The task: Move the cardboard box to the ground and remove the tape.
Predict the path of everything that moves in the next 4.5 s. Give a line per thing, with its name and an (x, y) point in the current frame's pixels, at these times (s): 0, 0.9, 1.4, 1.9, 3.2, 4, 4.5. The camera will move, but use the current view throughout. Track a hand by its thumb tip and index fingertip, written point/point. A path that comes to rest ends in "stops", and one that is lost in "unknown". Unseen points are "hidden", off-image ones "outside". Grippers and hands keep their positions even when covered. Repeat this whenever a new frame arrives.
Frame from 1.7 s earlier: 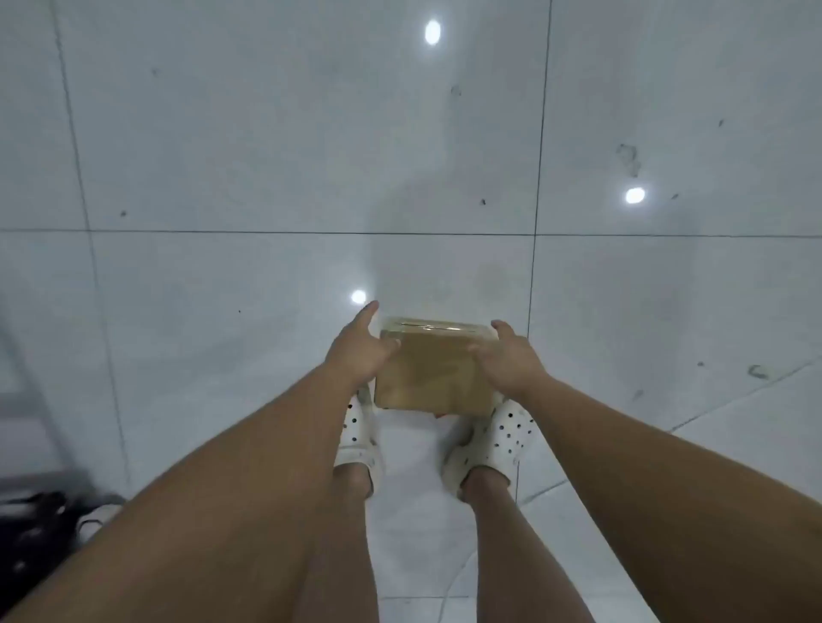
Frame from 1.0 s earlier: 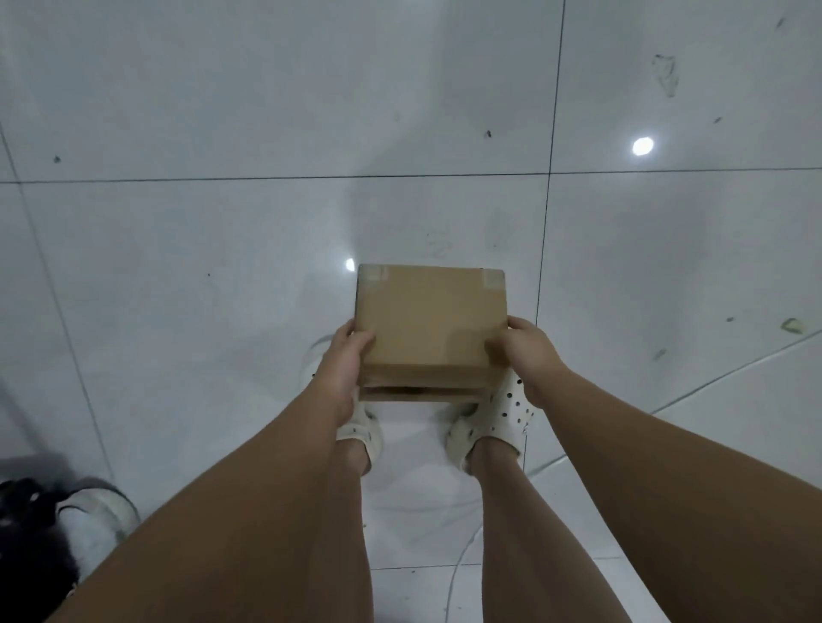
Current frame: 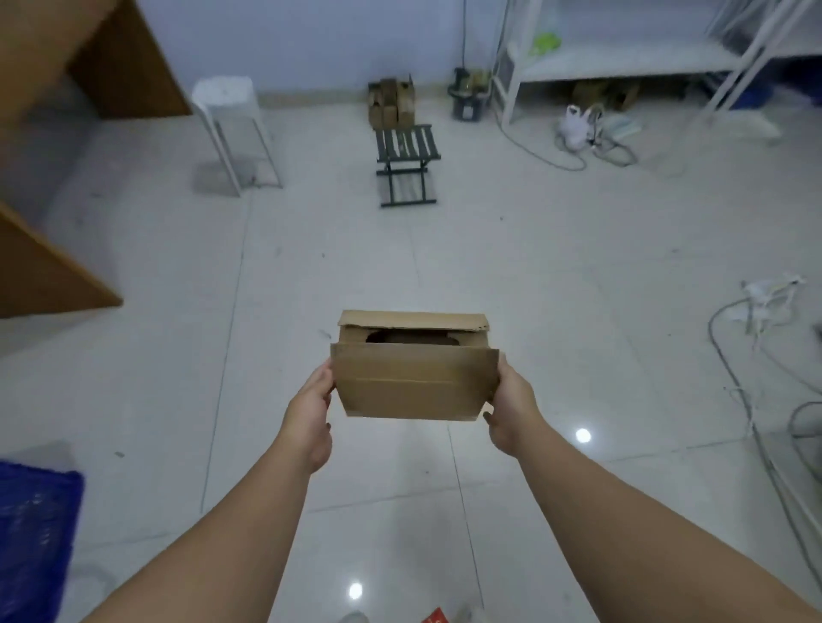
brown cardboard box with clear tape: (414, 366) hidden outside outside outside outside outside

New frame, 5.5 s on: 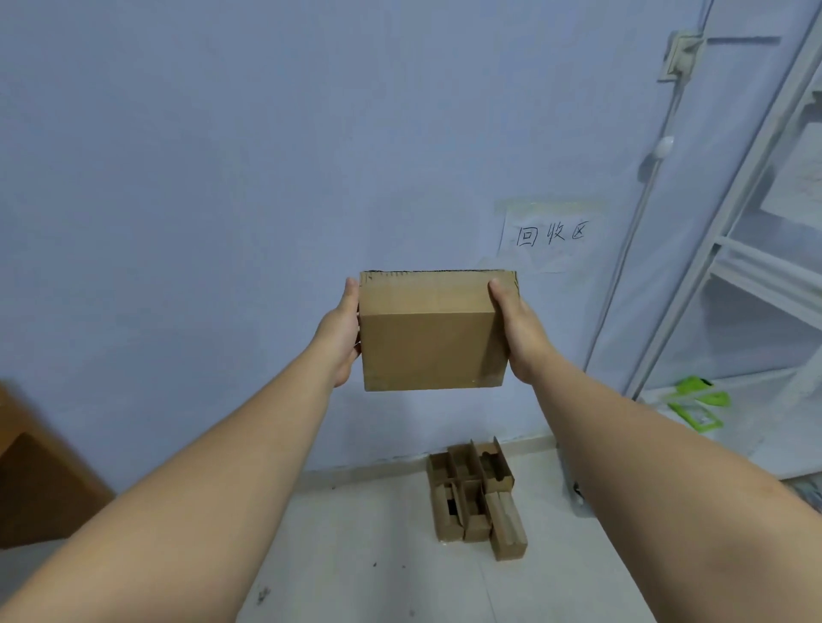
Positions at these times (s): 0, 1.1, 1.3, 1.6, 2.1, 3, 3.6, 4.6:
brown cardboard box with clear tape: (435, 330) (501, 281) (498, 290) (520, 301) (530, 374) (491, 558) stops
left hand: (356, 274)/(384, 298) (465, 270)/(465, 269) (464, 282)/(467, 280) (482, 296)/(486, 294) (503, 356)/(500, 365) (457, 543)/(460, 552) (468, 552)/(472, 551) (454, 547)/(465, 551)
right hand: (490, 276)/(477, 290) (553, 242)/(531, 259) (534, 265)/(527, 271) (549, 283)/(542, 283) (554, 371)/(550, 362) (513, 559)/(511, 557) (503, 553)/(505, 552) (519, 547)/(516, 541)

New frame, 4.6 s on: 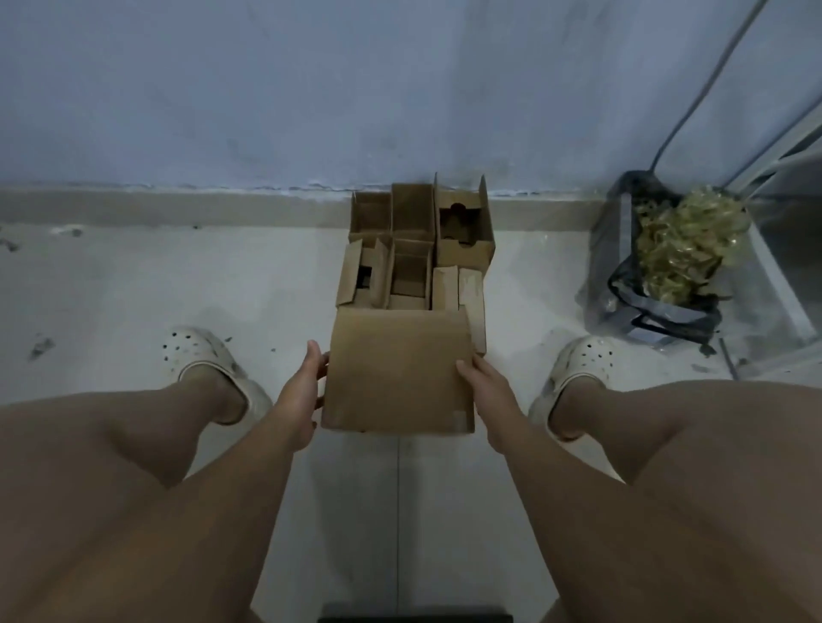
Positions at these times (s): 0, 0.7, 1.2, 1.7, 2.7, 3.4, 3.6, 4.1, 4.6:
brown cardboard box with clear tape: (398, 371) (403, 405) (411, 403) (417, 412) (437, 416) stops
left hand: (306, 337)/(341, 350) (321, 370)/(347, 402) (361, 403)/(361, 406) (376, 416)/(368, 420) (377, 413)/(383, 417) (378, 411)/(376, 414) (382, 411)/(384, 413) (375, 416)/(387, 417) (372, 397)/(383, 414)
right hand: (457, 363)/(459, 353) (481, 367)/(455, 391) (459, 409)/(455, 402) (458, 425)/(462, 425) (415, 449)/(409, 372) stops

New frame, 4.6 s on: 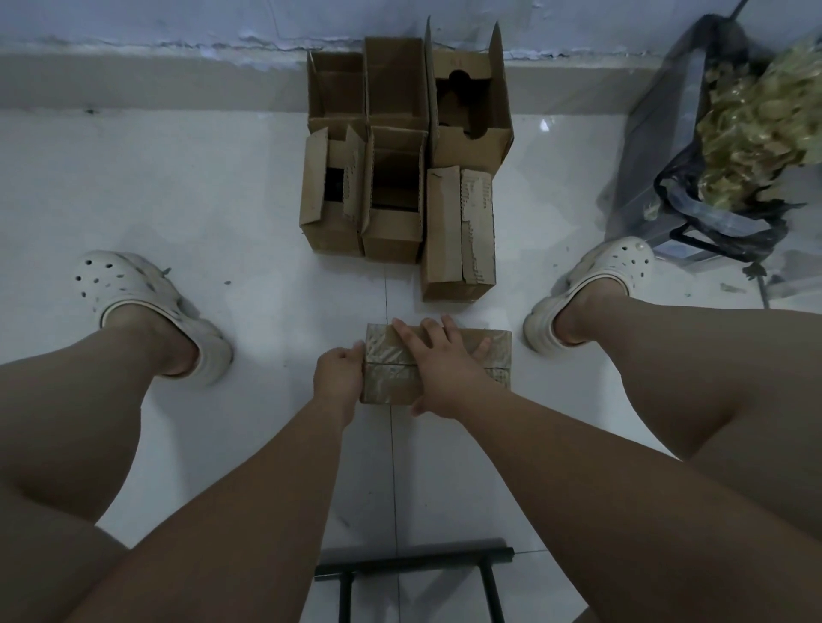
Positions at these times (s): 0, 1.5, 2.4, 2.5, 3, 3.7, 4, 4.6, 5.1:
left hand: (355, 341)/(370, 361) (400, 343)/(393, 313) (388, 348)/(372, 338) (390, 353)/(369, 344) (386, 353)/(365, 350) (386, 354)/(363, 345) (386, 356)/(364, 349) (386, 356)/(363, 345) (390, 345)/(377, 350)
right hand: (411, 406)/(397, 314) (406, 391)/(423, 302) (412, 402)/(394, 317) (414, 404)/(395, 318) (414, 408)/(390, 325) stops

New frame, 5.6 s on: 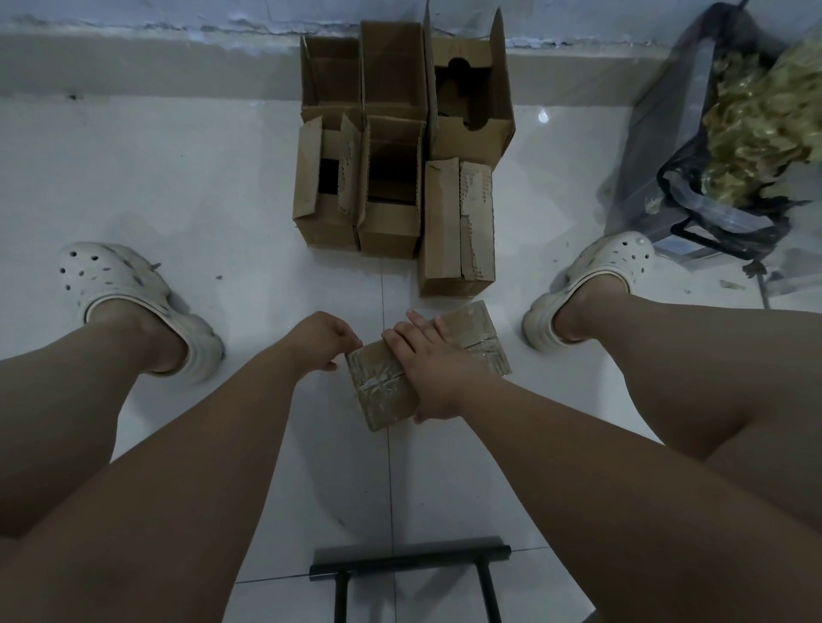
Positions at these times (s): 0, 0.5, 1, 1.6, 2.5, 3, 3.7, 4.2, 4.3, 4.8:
brown cardboard box with clear tape: (429, 365) (424, 368) (425, 370) (423, 367) (421, 362) (443, 361) (445, 353) stops
left hand: (358, 344)/(359, 351) (351, 354)/(355, 357) (352, 358)/(353, 363) (348, 353)/(354, 359) (331, 336)/(339, 341) (355, 325)/(361, 326) (361, 326)/(364, 329) (350, 341)/(360, 331) (344, 353)/(356, 337) (343, 382)/(354, 369)
right hand: (408, 412)/(384, 323) (408, 415)/(379, 329) (409, 417)/(378, 330) (408, 416)/(378, 327) (400, 408)/(377, 320) (423, 406)/(404, 317) (423, 396)/(410, 306) (421, 397)/(411, 304) (420, 397)/(411, 302) (418, 392)/(417, 297)

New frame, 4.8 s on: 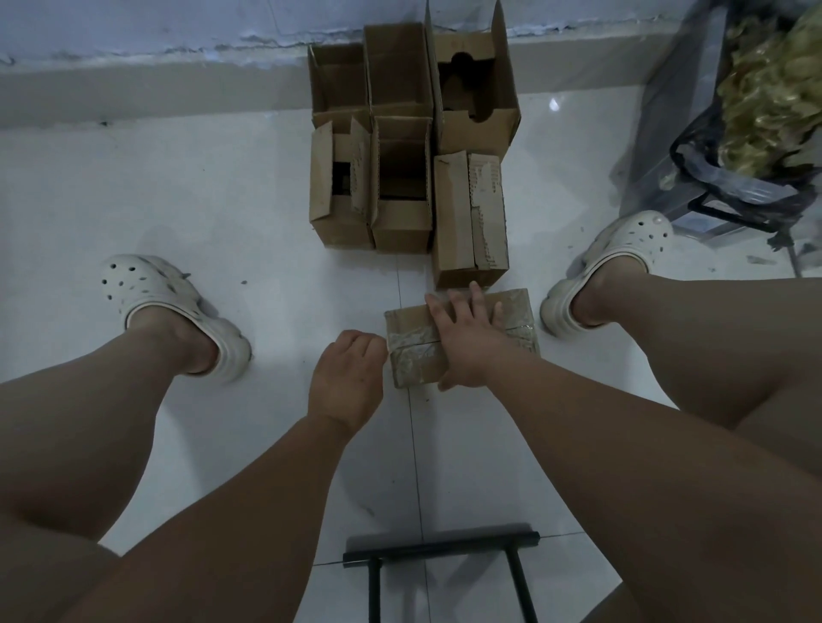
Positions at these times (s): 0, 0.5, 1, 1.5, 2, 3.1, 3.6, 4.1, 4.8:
left hand: (365, 375)/(375, 362) (384, 342)/(359, 297) (381, 346)/(399, 348) (375, 341)/(384, 351) (374, 349)/(388, 340) (386, 303)/(386, 314) (372, 312)/(381, 316) (364, 323)/(377, 322) (385, 311)/(386, 319)

